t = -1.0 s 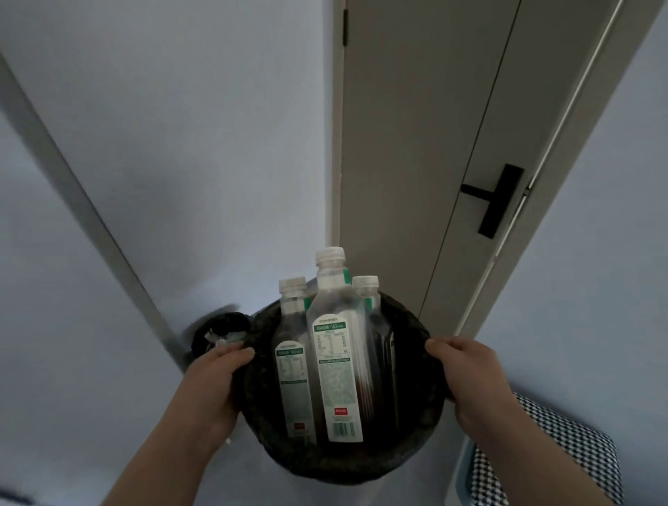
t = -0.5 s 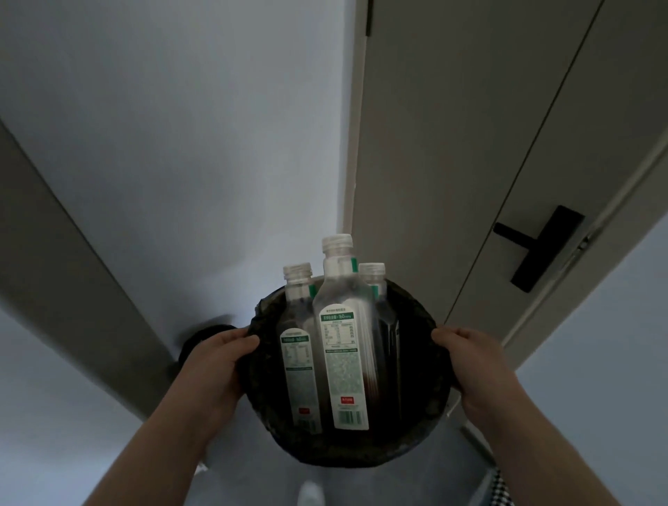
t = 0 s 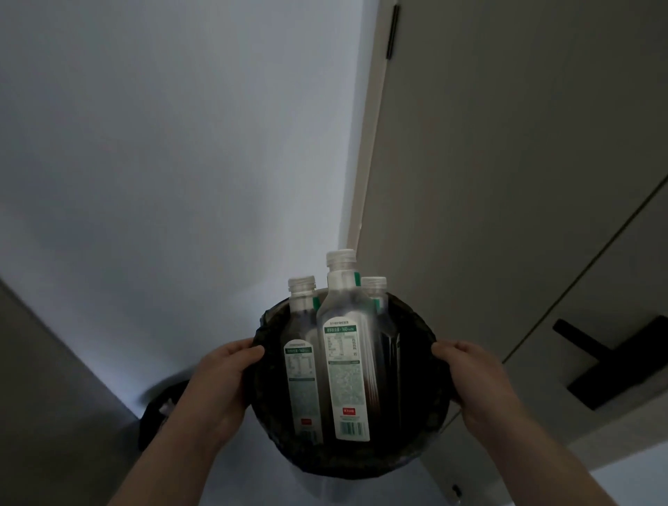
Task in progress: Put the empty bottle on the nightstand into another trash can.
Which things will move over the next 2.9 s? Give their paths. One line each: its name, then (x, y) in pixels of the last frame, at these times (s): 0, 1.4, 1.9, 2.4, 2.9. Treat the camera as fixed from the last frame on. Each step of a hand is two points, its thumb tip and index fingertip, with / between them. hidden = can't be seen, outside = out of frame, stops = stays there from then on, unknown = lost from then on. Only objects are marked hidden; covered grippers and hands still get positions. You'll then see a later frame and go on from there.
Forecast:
black-lined trash can holding plastic bottles: (349, 383) (273, 323) (265, 360) (262, 368) (263, 371)
left hand: (264, 351)/(277, 345) (234, 336)/(239, 330) (235, 374)/(236, 368) (233, 379)/(233, 373) (232, 383)/(232, 378)
right hand: (431, 348)/(423, 348) (297, 303)/(292, 300) (285, 342)/(281, 342) (284, 351)/(282, 351) (286, 353)/(284, 354)

